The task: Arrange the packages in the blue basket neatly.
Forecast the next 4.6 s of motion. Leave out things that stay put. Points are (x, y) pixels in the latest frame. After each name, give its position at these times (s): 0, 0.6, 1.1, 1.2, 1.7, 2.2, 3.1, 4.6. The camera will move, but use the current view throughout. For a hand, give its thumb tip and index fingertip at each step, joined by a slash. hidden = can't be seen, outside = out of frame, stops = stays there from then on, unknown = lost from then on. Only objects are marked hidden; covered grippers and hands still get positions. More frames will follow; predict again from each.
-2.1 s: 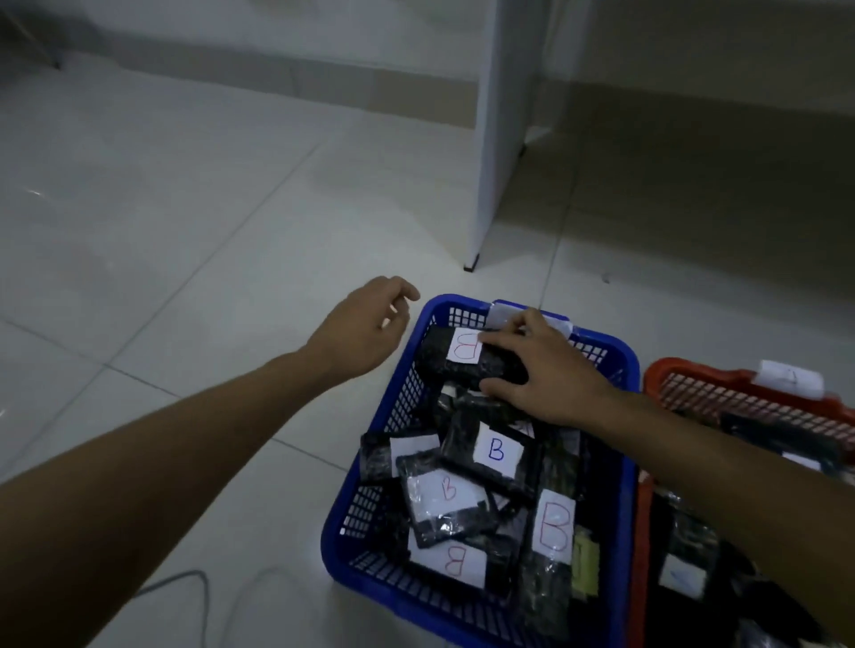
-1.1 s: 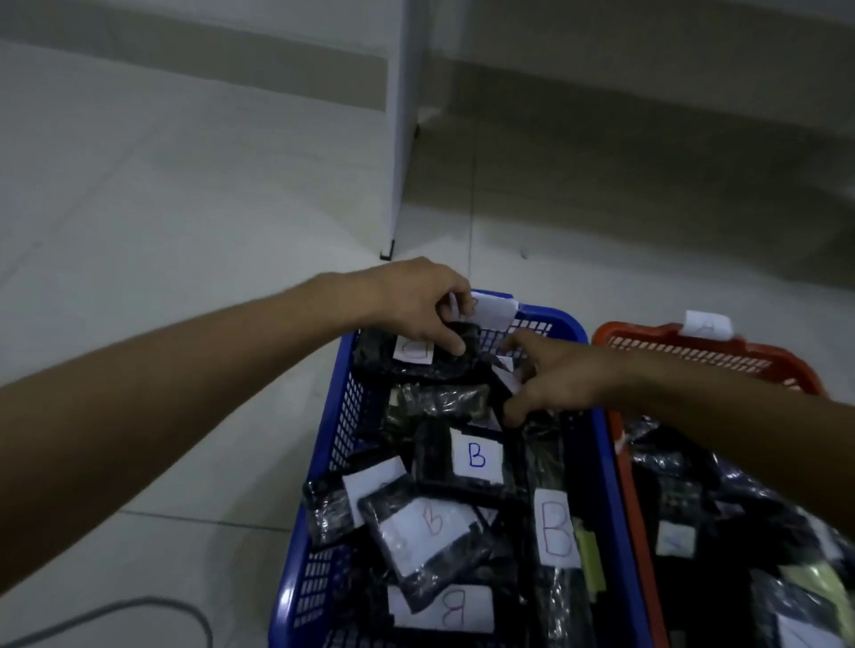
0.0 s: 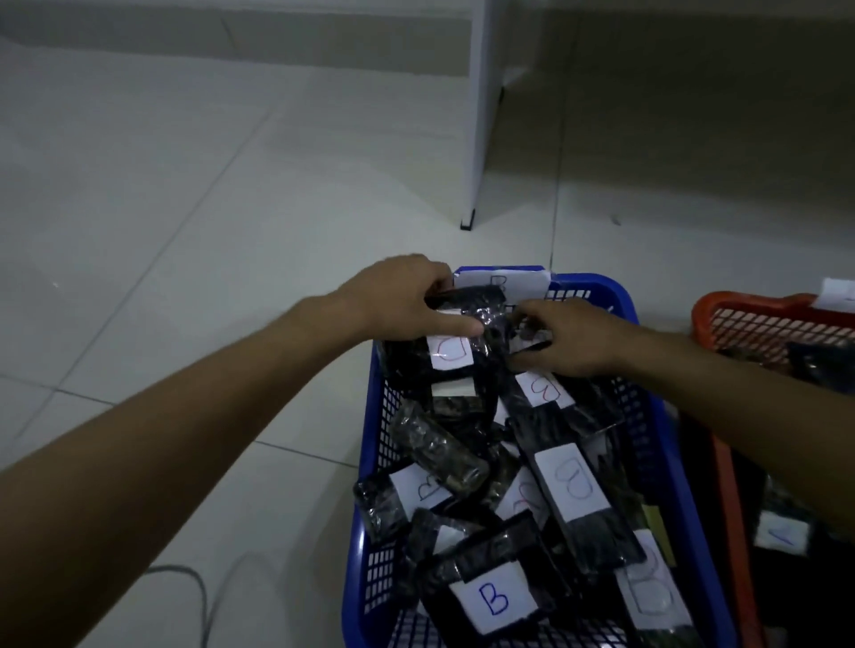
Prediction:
thick black package with red B label: (452, 334) (492, 248) (492, 271) (491, 280) (470, 276) (508, 338) (587, 384) (517, 287)
long dark package with large red B label: (648, 581) (648, 581) (648, 581) (648, 581) (648, 581) (648, 581) (632, 629) (672, 501)
olive package with cream B label: (454, 395) (454, 395) (454, 395) (454, 395) (454, 395) (454, 395) hidden (606, 364)
small olive wrapped package: (440, 448) (440, 448) (440, 448) (440, 448) (507, 420) (541, 409) stops
left hand: (481, 329)/(444, 307) (519, 232)/(480, 230) (516, 255)/(487, 246) (514, 259)/(485, 245) (488, 249)/(456, 243) (528, 314)/(507, 285) (589, 347)/(565, 303) (494, 284)/(472, 231)
right hand: (501, 364)/(502, 327) (513, 357)/(534, 323) (571, 396)/(566, 402) (582, 426)/(572, 426) (480, 380)/(499, 373) (573, 350)/(578, 351) (658, 591)/(646, 554) (603, 366)/(618, 360)

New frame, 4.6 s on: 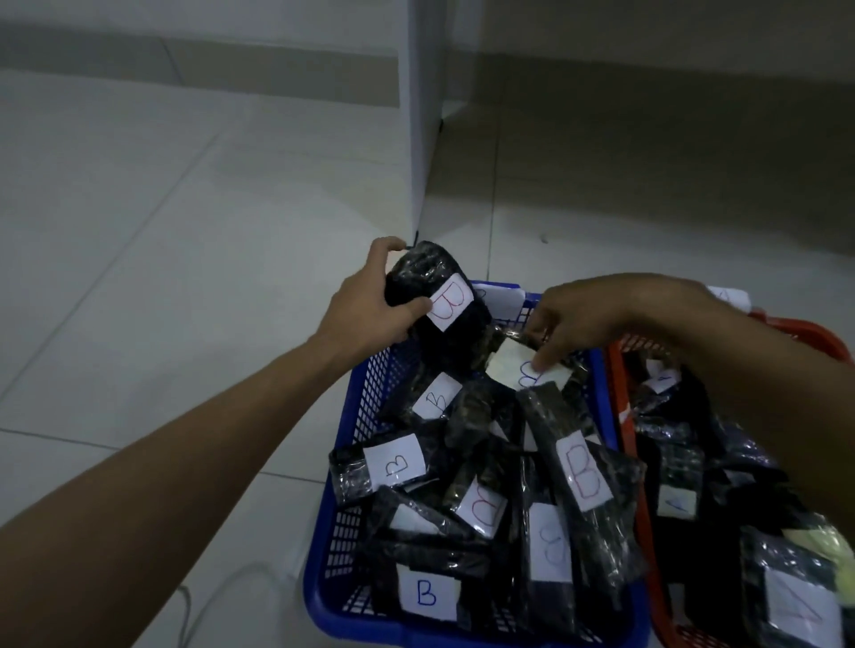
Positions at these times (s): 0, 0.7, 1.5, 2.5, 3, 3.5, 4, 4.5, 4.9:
thick black package with red B label: (441, 301) (448, 338) (431, 359) stops
olive package with cream B label: (525, 365) (538, 335) (463, 312) (431, 324) stops
slim black package with red B label: (499, 354) (499, 354) (499, 354) (526, 332) (430, 306) (411, 297) (419, 305) (407, 301) (406, 305)
small olive wrapped package: (470, 412) (470, 412) (470, 412) (470, 412) (470, 412) (489, 367) (497, 355) stops
left hand: (430, 299)/(408, 251) (423, 361)/(420, 283) (451, 343)/(454, 279) (417, 351)/(416, 288) (420, 322)/(417, 311) (416, 310)/(406, 300) (419, 322)/(410, 303) (409, 319)/(399, 297) (409, 318)/(396, 300)
right hand: (526, 367)/(541, 362) (530, 330)/(542, 313) (525, 322)/(520, 327) (524, 334)/(542, 313) (478, 325)/(477, 299) (486, 359)/(468, 332) (514, 338)/(509, 335) (473, 406)/(472, 388) (444, 408)/(459, 375)

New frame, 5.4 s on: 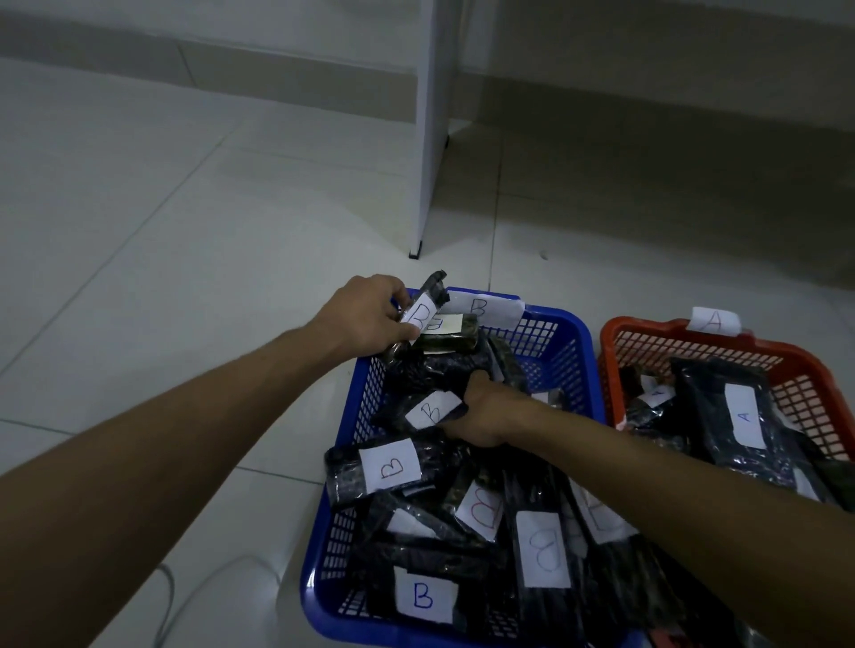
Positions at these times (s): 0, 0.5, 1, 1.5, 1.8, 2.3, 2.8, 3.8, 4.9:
olive package with cream B label: (448, 329) (448, 329) (448, 329) (448, 329) (448, 329) (448, 329) (448, 329) (448, 329) (427, 334)
slim black package with red B label: (419, 314) (402, 305) (384, 307) (395, 309) (429, 327) (437, 364) (410, 366) (386, 351) (385, 337)
flat dark pouch with narrow B label: (433, 410) (474, 403) (457, 428) (420, 399) (433, 395) (451, 407) (404, 407) stops
left hand: (421, 332)/(409, 309) (406, 320)/(396, 307) (388, 321)/(383, 314) (398, 323)/(393, 315) (430, 331)/(427, 333) (443, 371)/(442, 331) (422, 367)/(417, 355) (392, 347)/(395, 344) (394, 335)/(402, 324)
right hand: (431, 422)/(472, 379) (489, 367)/(488, 369) (476, 382)/(459, 371) (455, 367)/(443, 349) (462, 361)/(453, 343) (469, 375)/(464, 363) (488, 378)/(503, 350) (480, 405)/(475, 339) (450, 388)/(449, 339)

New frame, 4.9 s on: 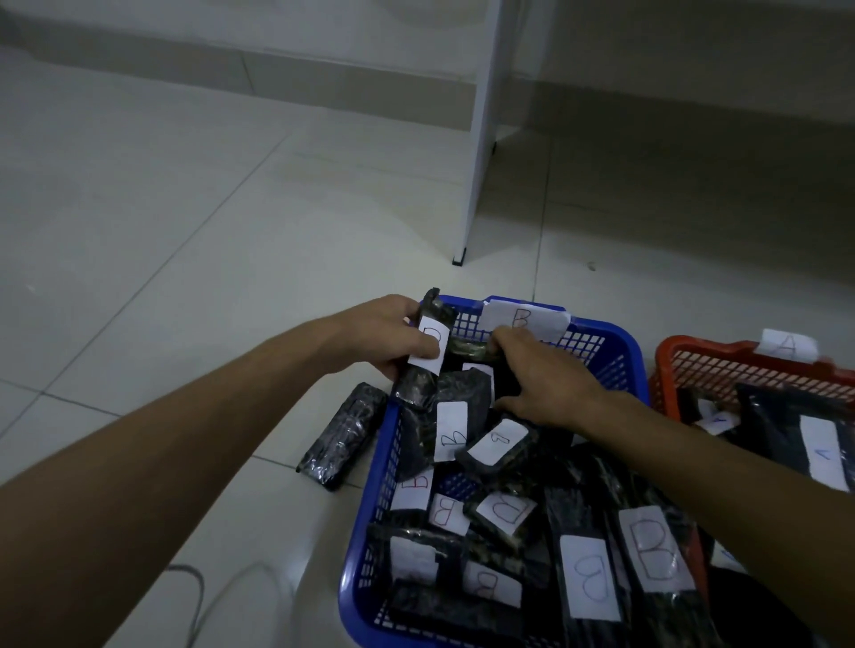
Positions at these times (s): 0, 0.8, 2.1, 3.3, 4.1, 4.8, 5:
slim black package with red B label: (427, 347) (426, 345) (412, 287) (448, 323) (468, 336) hidden hidden
flat dark pouch with narrow B label: (444, 420) (444, 420) (444, 420) (444, 420) (444, 420) (463, 385) (515, 369)
shiny package with long notched B label: hidden hidden hidden hidden (536, 377) (474, 481) (474, 481)
left hand: (436, 346)/(444, 335) (434, 350)/(442, 333) (399, 315)/(397, 281) (450, 334)/(442, 312) (456, 339)/(446, 322) (457, 355)/(460, 321) (485, 338)/(484, 313)
right hand: (489, 402)/(490, 352) (500, 394)/(479, 346) (456, 267)/(442, 300) (530, 380)/(550, 361) (546, 318)/(538, 322) (497, 377)/(505, 342) (517, 380)/(528, 311)

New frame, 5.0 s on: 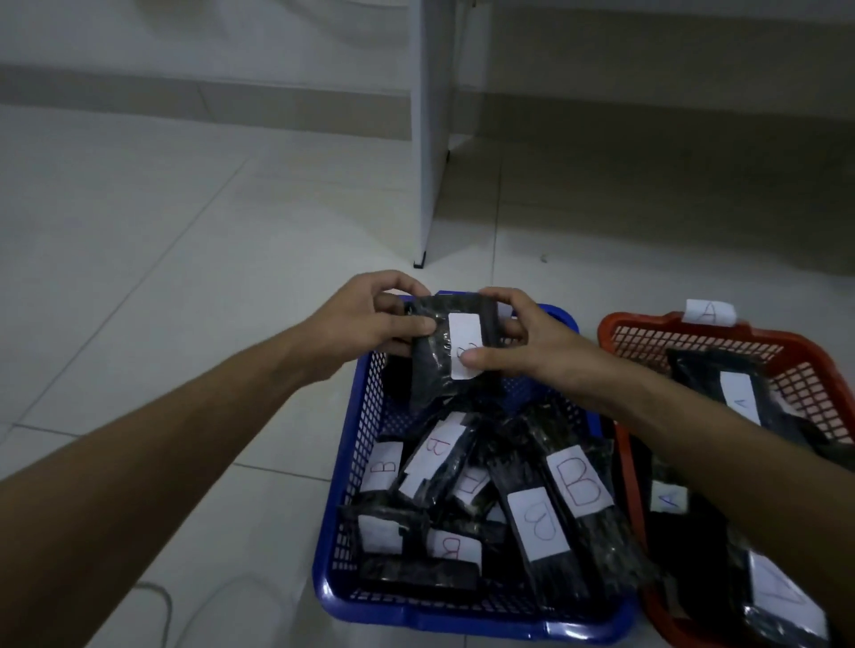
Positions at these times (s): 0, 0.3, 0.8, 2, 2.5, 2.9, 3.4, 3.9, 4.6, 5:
flat dark pouch with narrow B label: (454, 347) (518, 342) (521, 353) (498, 366) (498, 370) (500, 372) (502, 365) (500, 370) hidden hidden
narrow dark package with yellow sticker: hidden (440, 395) (451, 393) (428, 409) (423, 417) (422, 415) (421, 408) (420, 386) (460, 338) (513, 360)
left hand: (434, 326)/(433, 304) (448, 364)/(461, 330) (452, 397)/(465, 377) (456, 427)/(465, 395) (442, 428)/(460, 399) (435, 429)/(455, 393) (435, 421)/(460, 397) (432, 395)/(450, 373) (449, 330)/(448, 319) (463, 410)/(442, 403)
right hand: (463, 359)/(474, 300) (525, 324)/(531, 299) (528, 330)/(547, 316) (494, 400)/(510, 331) (507, 395)/(494, 354) (514, 391)/(494, 354) (520, 390)/(503, 329) (502, 389)/(476, 353) (465, 366)/(463, 350) (548, 369)/(541, 357)

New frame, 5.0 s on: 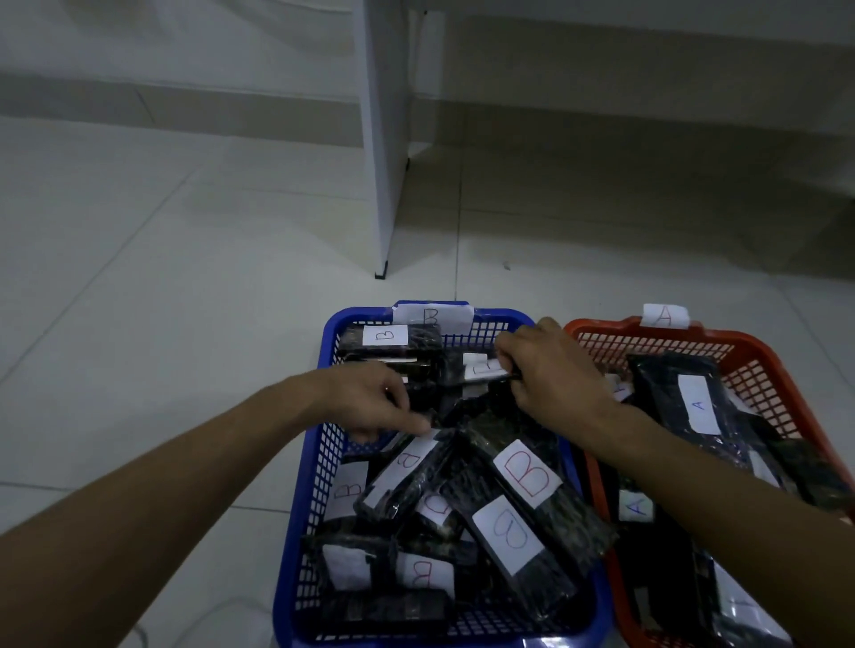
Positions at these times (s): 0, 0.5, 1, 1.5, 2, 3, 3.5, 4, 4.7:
shiny package with long notched B label: (405, 472) (407, 476) (395, 434) (387, 402) (373, 399) (420, 362) (382, 418) (370, 424) (369, 426)
small olive wrapped package: hidden hidden hidden hidden hidden (398, 383) (317, 340) (338, 366) (345, 379)
left hand: (429, 427)/(408, 420) (431, 469)/(410, 451) (409, 430)/(399, 416) (382, 393)/(375, 366) (345, 394)/(332, 358) (418, 397)/(399, 369) (299, 352)/(314, 315) (336, 359)/(317, 353) (332, 390)/(315, 362)
right hand: (515, 378)/(508, 368) (491, 387)/(498, 372) (490, 368)/(487, 351) (416, 419)/(415, 388) (392, 393)/(379, 364) (442, 359)/(440, 332) (401, 407)/(392, 388) (426, 435)/(394, 379) (411, 444)/(396, 397)

